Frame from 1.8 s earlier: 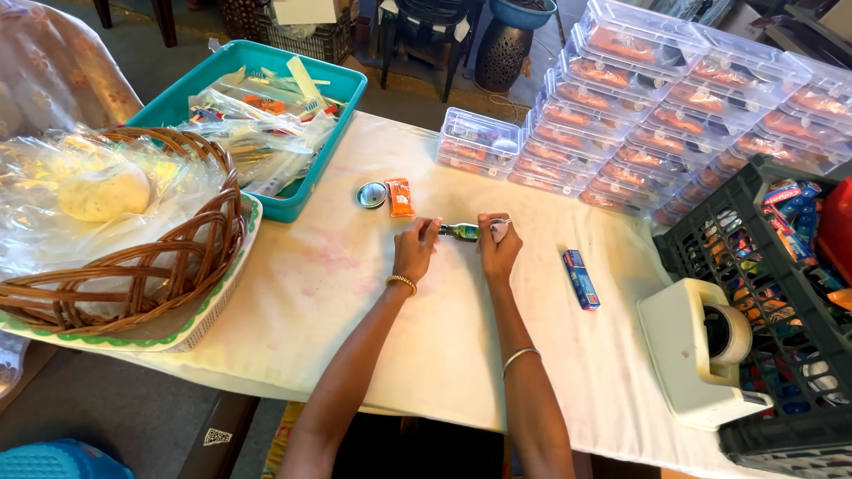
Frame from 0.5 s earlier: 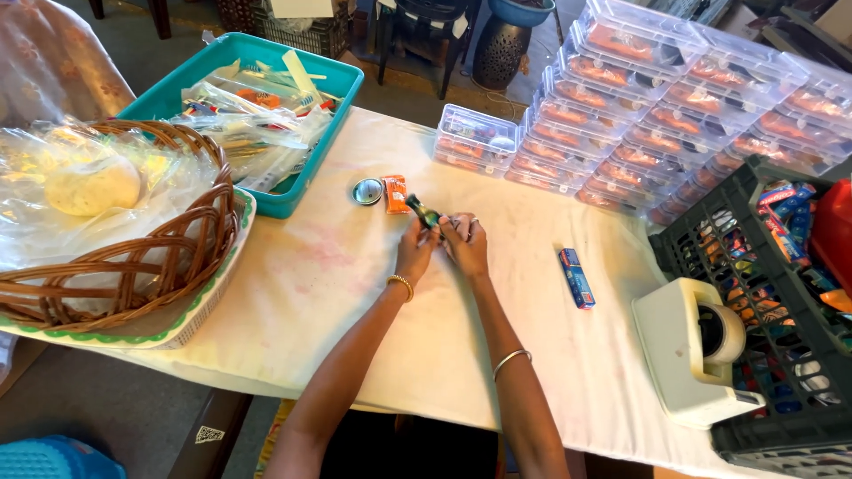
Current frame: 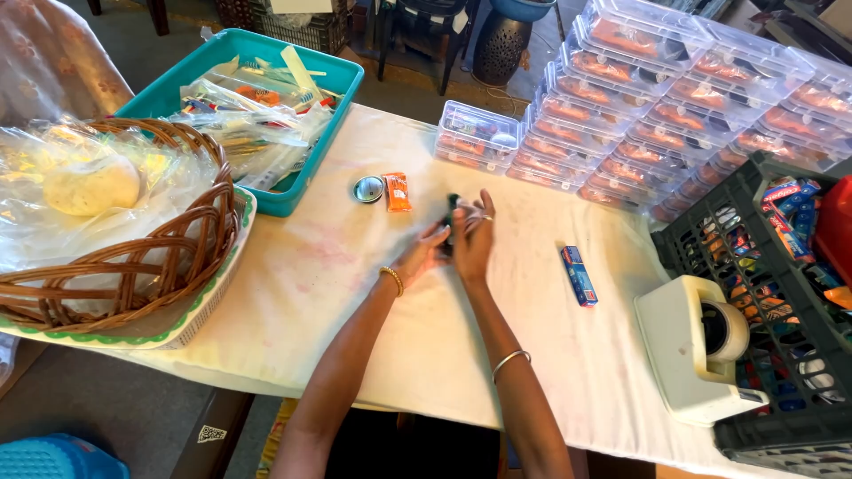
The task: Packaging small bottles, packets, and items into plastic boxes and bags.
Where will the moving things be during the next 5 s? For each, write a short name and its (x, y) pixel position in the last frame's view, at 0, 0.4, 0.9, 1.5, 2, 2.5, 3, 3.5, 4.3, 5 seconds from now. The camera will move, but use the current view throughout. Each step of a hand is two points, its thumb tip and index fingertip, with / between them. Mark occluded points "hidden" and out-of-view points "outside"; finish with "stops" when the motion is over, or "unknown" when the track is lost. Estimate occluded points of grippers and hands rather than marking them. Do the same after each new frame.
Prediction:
small dark green bottle: (450, 229) (418, 211) (409, 211) (422, 210) (420, 205) (430, 214) (444, 220) (432, 214) (448, 233) (456, 228)
folded pink cloth: (470, 213) (443, 221) (434, 246) (487, 219) (419, 214) (430, 213) (446, 206) (434, 214) (480, 221) (485, 210)
left hand: (445, 230)/(446, 215) (392, 199)/(417, 192) (386, 197)/(411, 193) (404, 199)/(425, 196) (384, 201)/(416, 194) (410, 206)/(441, 208) (436, 221)/(443, 212) (428, 220)/(431, 208) (457, 240)/(459, 216) (453, 235)/(451, 218)
right hand: (459, 211)/(486, 192) (438, 218)/(437, 208) (426, 245)/(428, 226) (507, 203)/(512, 220) (431, 239)/(417, 214) (446, 227)/(439, 196) (448, 219)/(442, 195) (439, 224)/(436, 194) (475, 216)/(472, 210) (485, 205)/(470, 204)

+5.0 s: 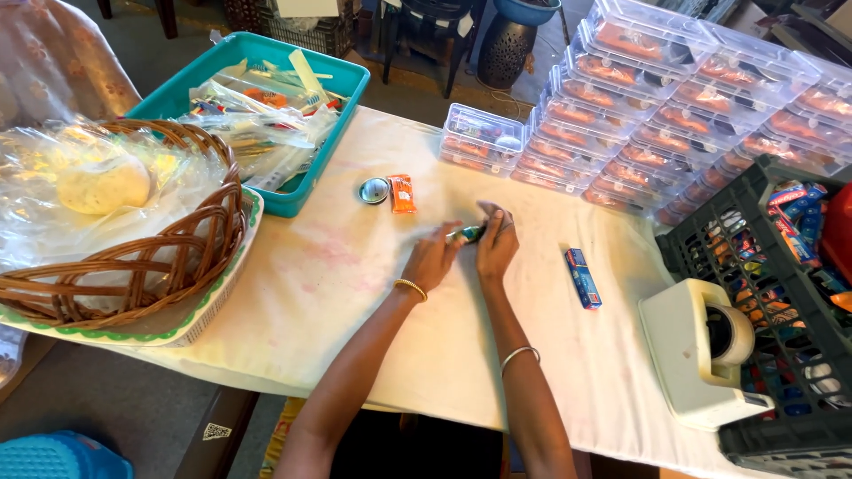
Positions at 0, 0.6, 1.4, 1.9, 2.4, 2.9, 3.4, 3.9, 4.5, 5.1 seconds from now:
small dark green bottle: (467, 234) (443, 207) (435, 211) (472, 237) (439, 213) (417, 211) (401, 218) stops
folded pink cloth: (495, 216) (433, 217) (444, 211) (489, 218) (466, 224) (480, 221) (495, 217) (467, 209) (487, 226) (491, 227)
blue and red toothpaste box: (582, 278) (582, 278) (582, 278) (582, 278) (582, 278) (582, 278) (478, 234) (446, 231) (460, 229) (461, 230)
left hand: (463, 241)/(461, 223) (406, 207)/(429, 215) (428, 216)/(434, 205) (465, 240)/(469, 229) (441, 219)/(435, 211) (416, 222)/(422, 211) (470, 246)/(464, 221) (453, 235)/(454, 218) (452, 227)/(450, 223) (460, 237)/(460, 219)
right hand: (495, 211)/(481, 209) (417, 235)/(415, 206) (447, 223)/(439, 208) (499, 219)/(492, 204) (464, 223)/(475, 203) (545, 252)/(587, 245) (482, 217)/(501, 201) (459, 221)/(455, 201) (500, 215)/(496, 210) (504, 214)/(492, 219)

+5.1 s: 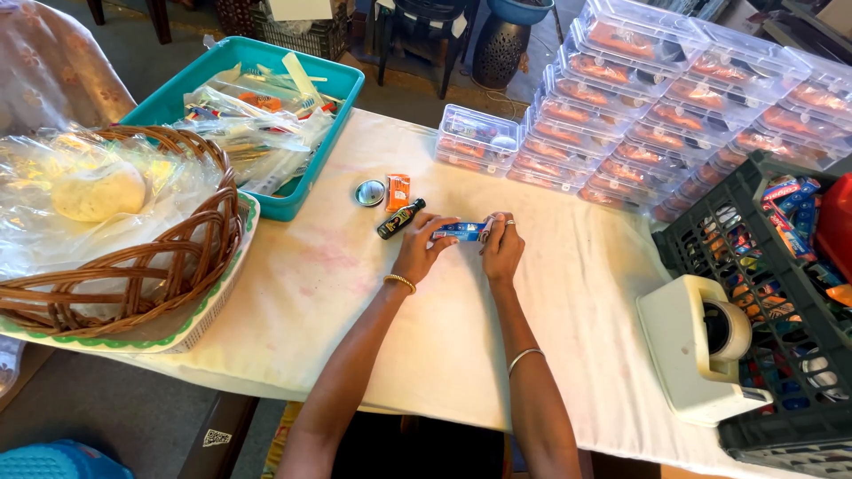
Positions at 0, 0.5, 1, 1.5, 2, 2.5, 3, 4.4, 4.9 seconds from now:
folded pink cloth: (489, 228) (490, 213) (485, 209) (494, 211) (438, 217) (469, 216) (500, 216) (465, 232) (485, 232)
blue and red toothpaste box: (459, 232) (450, 230) (449, 229) (454, 227) (442, 219) (452, 217) (473, 232) (474, 220) (479, 232)
left hand: (458, 238)/(457, 220) (446, 226)/(446, 218) (440, 224)/(448, 221) (439, 219)/(441, 228) (419, 213)/(430, 230) (440, 225)/(444, 222) (466, 251)/(468, 230) (454, 233)/(453, 256) (463, 236)/(459, 261)
right hand: (502, 214)/(489, 219) (487, 215)/(492, 200) (468, 220)/(468, 198) (480, 217)/(488, 193) (432, 230)/(427, 210) (465, 217)/(481, 198) (512, 211)/(496, 207) (485, 210)/(465, 210) (512, 215)/(493, 211)

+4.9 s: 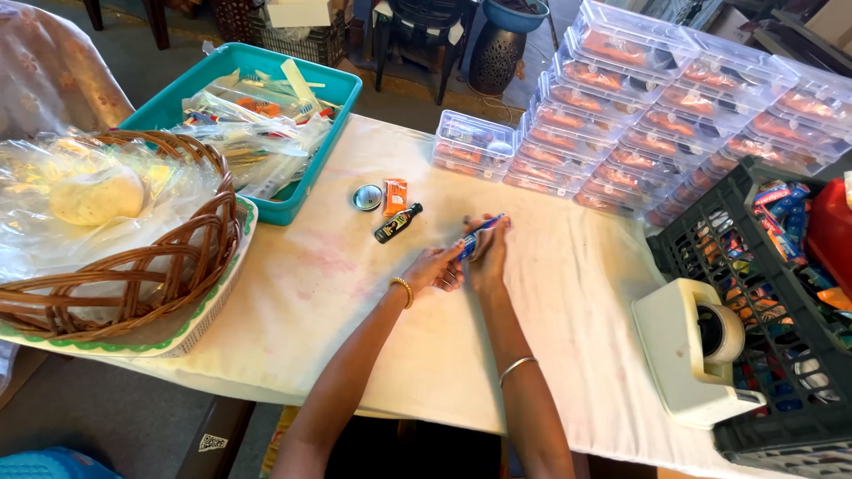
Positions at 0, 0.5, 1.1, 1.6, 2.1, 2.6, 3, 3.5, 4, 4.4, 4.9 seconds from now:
folded pink cloth: (482, 237) (496, 238) (495, 223) (449, 239) (454, 237) (456, 239) (454, 238) (447, 239) (451, 243) (474, 236) (474, 234)
blue and red toothpaste box: (477, 237) (475, 243) (477, 233) (438, 228) (439, 235) (443, 235) (443, 231) (436, 235) (431, 231) (445, 237) (448, 241)
left hand: (461, 241)/(456, 267) (455, 236)/(451, 262) (457, 240)/(453, 253) (440, 225)/(429, 201) (426, 217)/(416, 226) (431, 224)/(432, 216) (438, 229)/(438, 223) (434, 225)/(435, 225) (429, 234)/(421, 211) (433, 229)/(422, 229) (431, 222)/(422, 235)
right hand: (509, 220)/(490, 216) (525, 216)/(506, 216) (488, 211)/(487, 218) (437, 245)/(454, 224) (459, 238)/(462, 230) (461, 238)/(462, 231) (460, 241)/(460, 229) (456, 247)/(453, 229) (434, 246)/(447, 233) (464, 222)/(466, 224) (480, 218)/(467, 224)

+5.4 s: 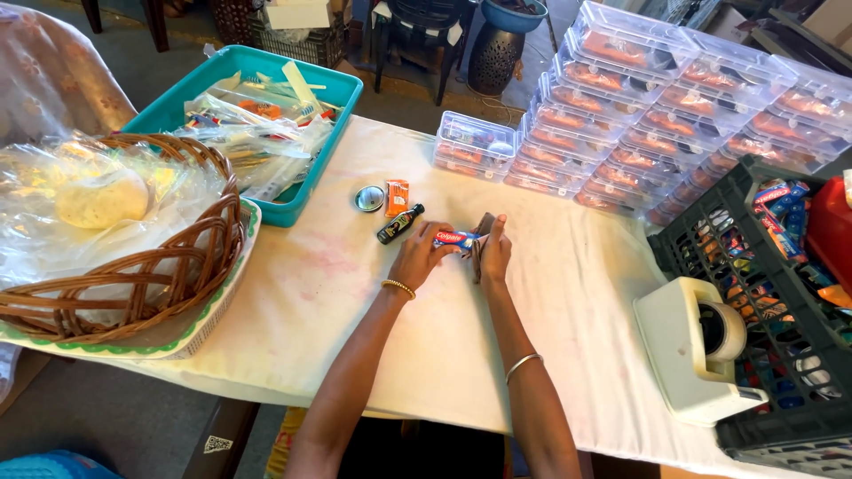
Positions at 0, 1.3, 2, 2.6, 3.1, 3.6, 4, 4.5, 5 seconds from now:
folded pink cloth: (483, 243) (493, 243) (495, 236) (527, 252) (558, 268) stops
blue and red toothpaste box: (455, 241) (472, 252) (462, 248) (424, 221) (410, 216) stops
small clear plastic bag: hidden hidden hidden hidden hidden hidden hidden (196, 133) (304, 59)
left hand: (460, 246)/(448, 226) (480, 268)/(465, 252) (460, 252)/(449, 260) (418, 234)/(399, 215) (392, 217)/(391, 203) (195, 170)/(161, 109) (201, 193)/(146, 150) (190, 174)/(138, 150) (195, 190)/(148, 169)
right hand: (505, 216)/(475, 241) (521, 223)/(494, 225) (504, 214)/(489, 223) (552, 229)/(623, 241) (476, 227)/(487, 208) (227, 141)/(224, 129) (224, 174)/(228, 151) (208, 134)/(211, 127) (331, 70)/(337, 67)

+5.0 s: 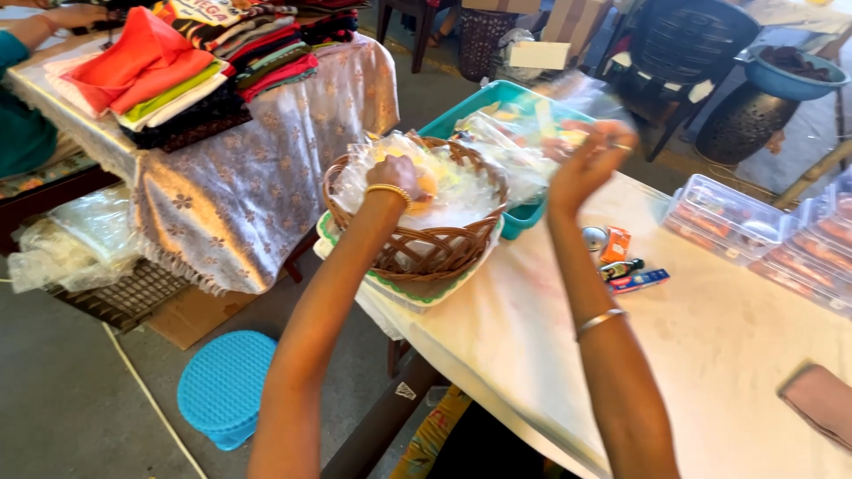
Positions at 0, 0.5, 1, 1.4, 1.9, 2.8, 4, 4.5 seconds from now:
small clear plastic bag: (575, 113) (652, 300) (675, 311) (661, 307) (654, 316) (640, 315) (627, 352) (622, 305)
left hand: (431, 201)/(403, 176) (618, 211)/(615, 179) (629, 301)/(627, 280) (622, 284)/(626, 281) (622, 281)/(622, 276) (605, 269)/(604, 272) (649, 332)/(641, 324) (596, 256)/(602, 258)
right hand: (598, 127)/(603, 124) (690, 294)/(702, 293) (732, 321)/(742, 322) (724, 315)/(770, 319) (705, 310)/(706, 310) (691, 307)/(690, 311) (658, 305)/(658, 307) (653, 311)/(663, 313)

